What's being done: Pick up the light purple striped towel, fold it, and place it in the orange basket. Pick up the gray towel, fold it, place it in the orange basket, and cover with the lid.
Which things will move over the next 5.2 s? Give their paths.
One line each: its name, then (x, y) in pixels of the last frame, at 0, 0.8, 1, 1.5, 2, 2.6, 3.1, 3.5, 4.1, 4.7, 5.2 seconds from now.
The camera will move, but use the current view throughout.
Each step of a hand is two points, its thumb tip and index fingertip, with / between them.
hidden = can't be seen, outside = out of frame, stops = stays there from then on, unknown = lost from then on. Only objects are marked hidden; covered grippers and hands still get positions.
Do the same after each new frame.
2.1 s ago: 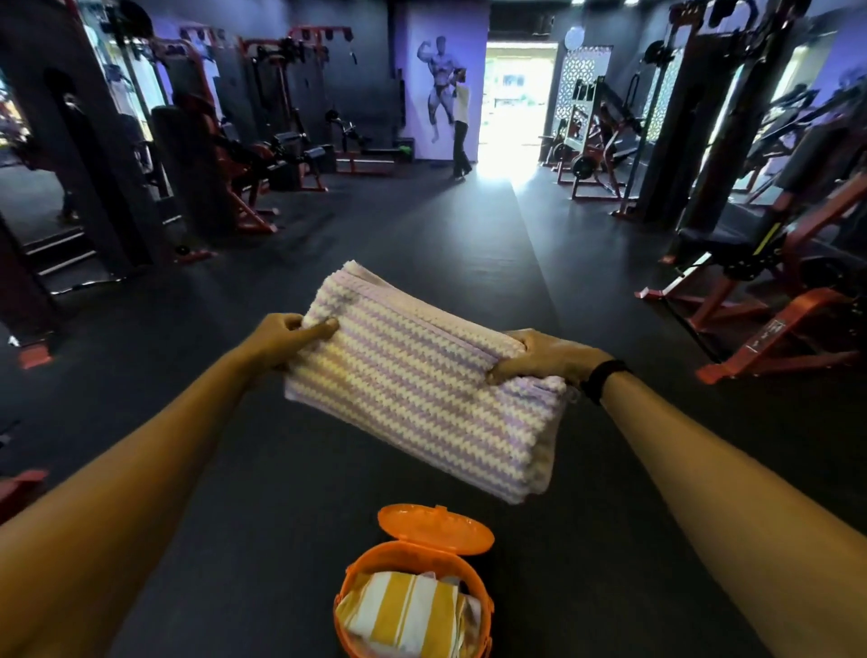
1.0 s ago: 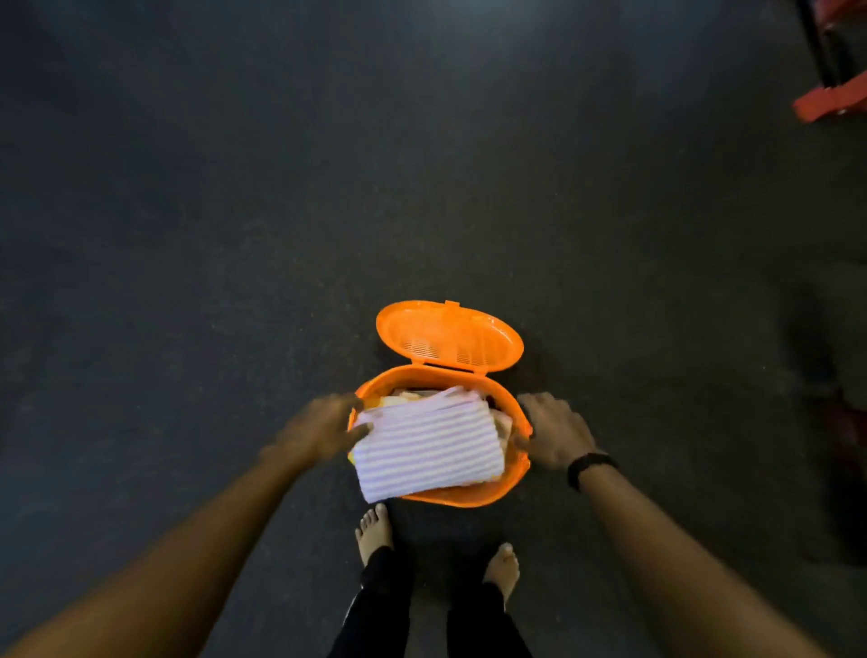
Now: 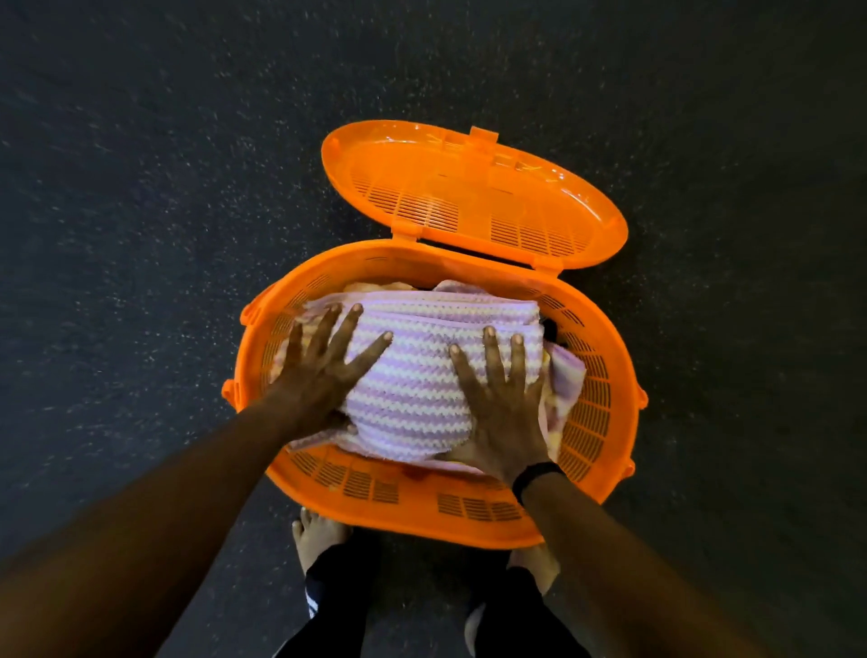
light purple striped towel: (413, 376) outside outside hidden hidden hidden hidden hidden hidden hidden hidden
right hand: (424, 441)/(461, 351) outside unknown

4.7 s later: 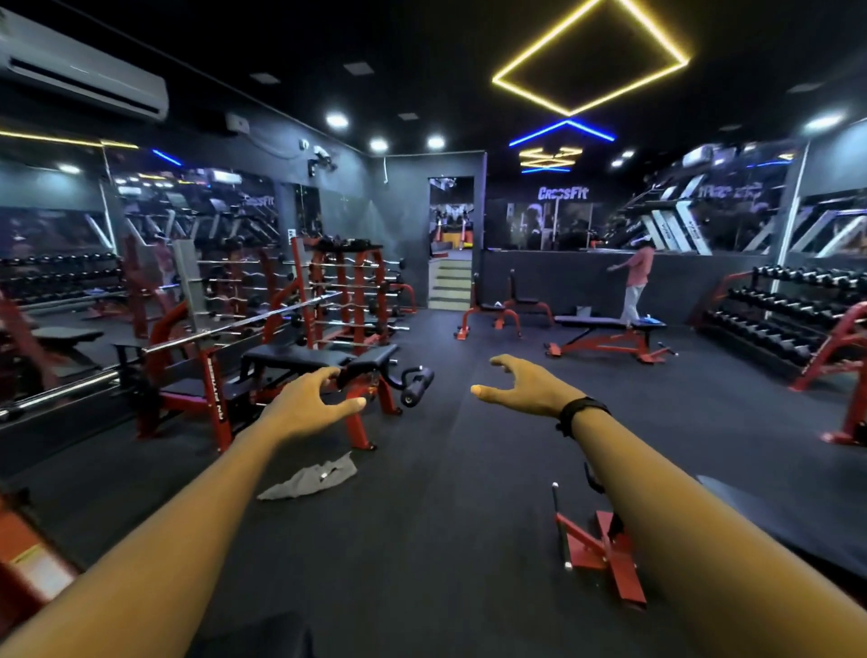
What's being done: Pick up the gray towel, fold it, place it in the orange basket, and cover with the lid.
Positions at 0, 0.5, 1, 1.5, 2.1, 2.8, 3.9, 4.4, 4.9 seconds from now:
gray towel: (312, 479) (312, 479) (312, 479) (312, 479) (312, 479) (312, 479) (311, 474) (292, 406) (259, 335)
left hand: (365, 403)/(339, 372) (376, 350)/(354, 334) (351, 311)/(336, 302) (327, 303)/(310, 299) (301, 316)/(285, 314) (277, 354)/(266, 358) (298, 473)/(289, 480) (267, 405)/(252, 413) (242, 322)/(217, 330)
right hand: (472, 391)/(491, 360) (439, 336)/(449, 319) (398, 299)/(407, 290) (362, 297)/(365, 291) (331, 310)/(330, 307) (298, 350)/(300, 351) (311, 466)/(312, 467) (271, 396)/(269, 399) (238, 317)/(243, 320)

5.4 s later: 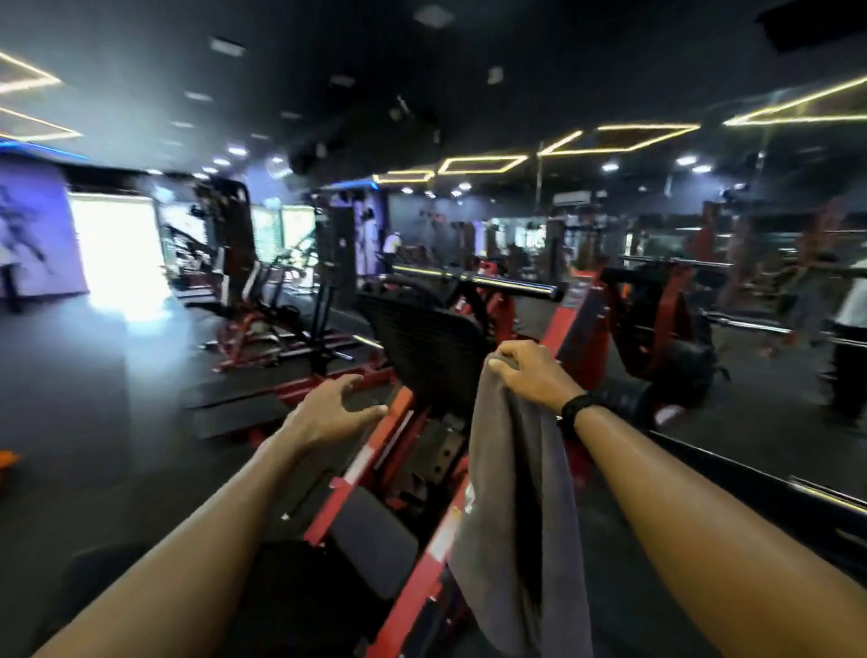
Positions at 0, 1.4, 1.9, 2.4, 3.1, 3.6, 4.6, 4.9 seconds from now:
gray towel: (522, 522) outside outside outside outside outside outside outside
left hand: (390, 411)/(364, 378) outside outside outside outside outside outside outside
right hand: (492, 364)/(505, 377) outside outside outside outside outside outside outside

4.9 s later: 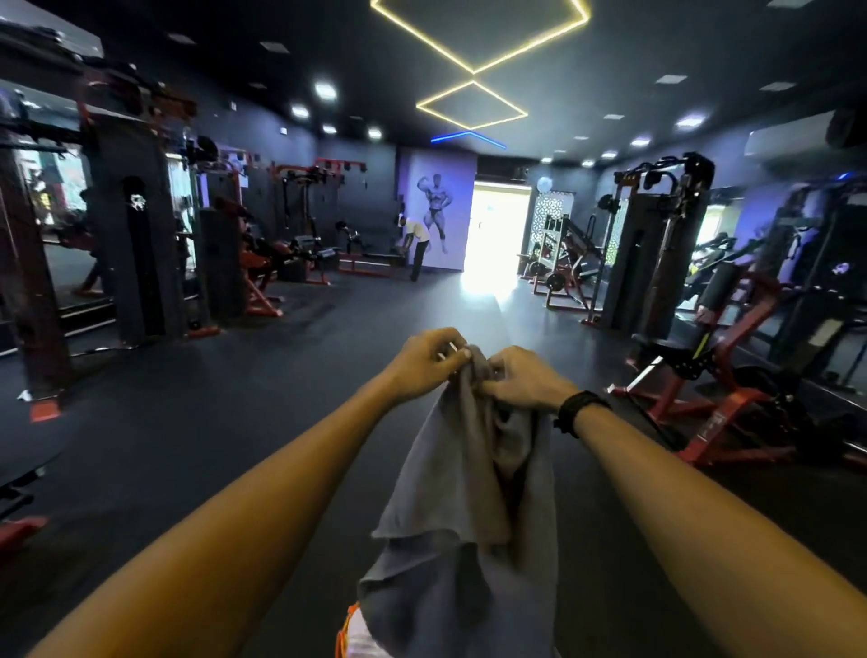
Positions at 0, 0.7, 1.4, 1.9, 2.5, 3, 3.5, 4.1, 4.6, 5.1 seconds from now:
gray towel: (470, 516) (464, 410) (434, 454) (422, 443) (416, 444) (426, 431) (439, 429) (463, 399) (465, 407) (482, 347)
left hand: (466, 352)/(457, 364) (414, 341)/(415, 345) (383, 350)/(379, 353) (369, 374)/(361, 372) (347, 364)/(339, 346) (346, 362)/(337, 370) (437, 350)/(438, 360) (428, 383)/(421, 363) (430, 339)/(425, 332) (448, 284)/(439, 306)
right hand: (476, 382)/(497, 386) (491, 327)/(502, 334) (515, 363)/(519, 351) (506, 370)/(512, 355) (515, 378)/(517, 357) (522, 371)/(530, 371) (434, 359)/(441, 356) (492, 336)/(470, 332) (529, 360)/(518, 355) (510, 306)/(508, 310)

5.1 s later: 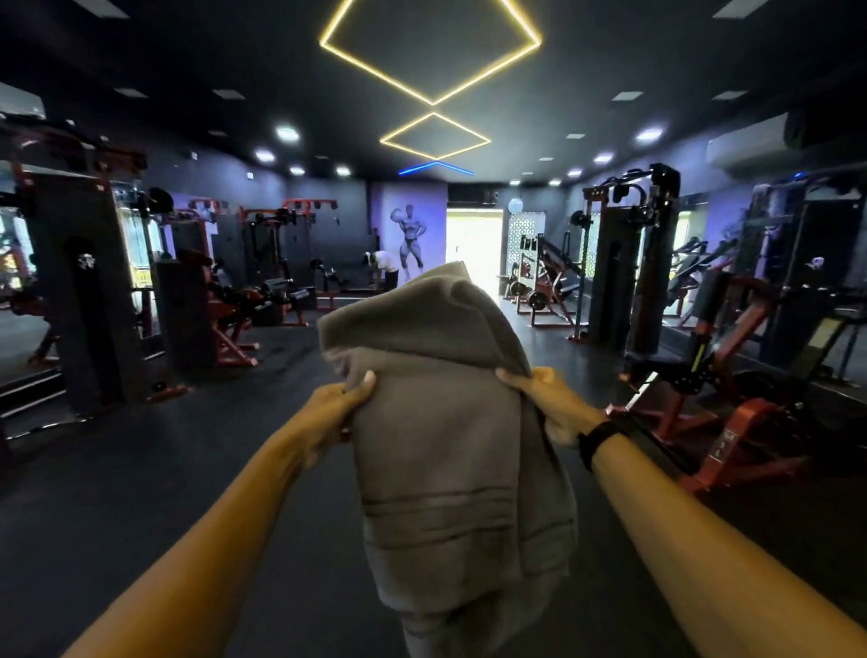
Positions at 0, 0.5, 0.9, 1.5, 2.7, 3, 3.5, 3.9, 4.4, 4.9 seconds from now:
gray towel: (454, 454) (450, 489) (442, 538) (422, 499) (429, 488) (422, 482) (424, 503) (454, 532) (505, 655) outside
left hand: (390, 375)/(388, 394) (372, 394)/(385, 405) (397, 469)/(384, 411) (382, 447)/(371, 428) (355, 460)/(369, 444) (334, 446)/(350, 448) (367, 467)/(363, 475) (376, 527)/(358, 523) (365, 616)/(359, 614) (367, 657)/(365, 657)
right hand: (489, 385)/(488, 387) (488, 381)/(493, 394) (477, 454)/(495, 402) (474, 452)/(473, 425) (497, 426)/(477, 432) (495, 438)/(479, 453) (474, 479)/(470, 472) (479, 500)/(477, 486) (491, 607)/(504, 591) outside

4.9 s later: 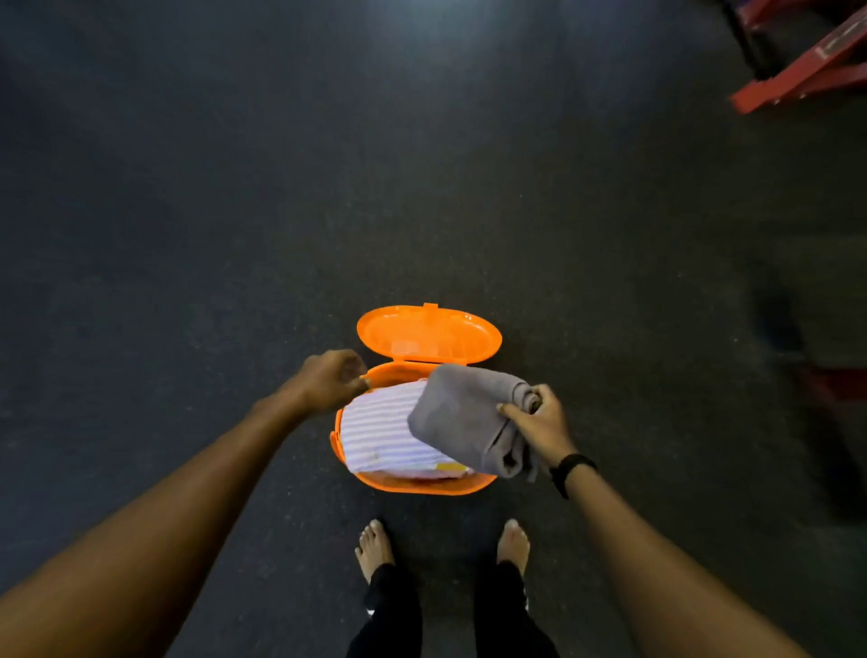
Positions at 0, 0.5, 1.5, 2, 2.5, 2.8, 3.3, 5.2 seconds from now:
gray towel: (471, 419) (451, 428) (445, 428) (457, 429) (457, 429) (457, 429) (457, 429) hidden
orange basket lid: (429, 334) (429, 334) (429, 334) (429, 336) (434, 298) (438, 287) (434, 372) (420, 418)
left hand: (373, 381)/(370, 374) (453, 432)/(459, 383) (438, 384)/(432, 372) (371, 368)/(354, 361) (366, 352)/(352, 344) (347, 333)/(325, 325) (361, 320)/(352, 334) (392, 445)/(385, 416)
right hand: (501, 414)/(519, 409) (453, 462)/(467, 412) (467, 428)/(475, 397) (483, 326)/(486, 345) (512, 308)/(494, 319) (536, 311)/(509, 328) (495, 368)/(497, 361) (410, 480)/(435, 436)

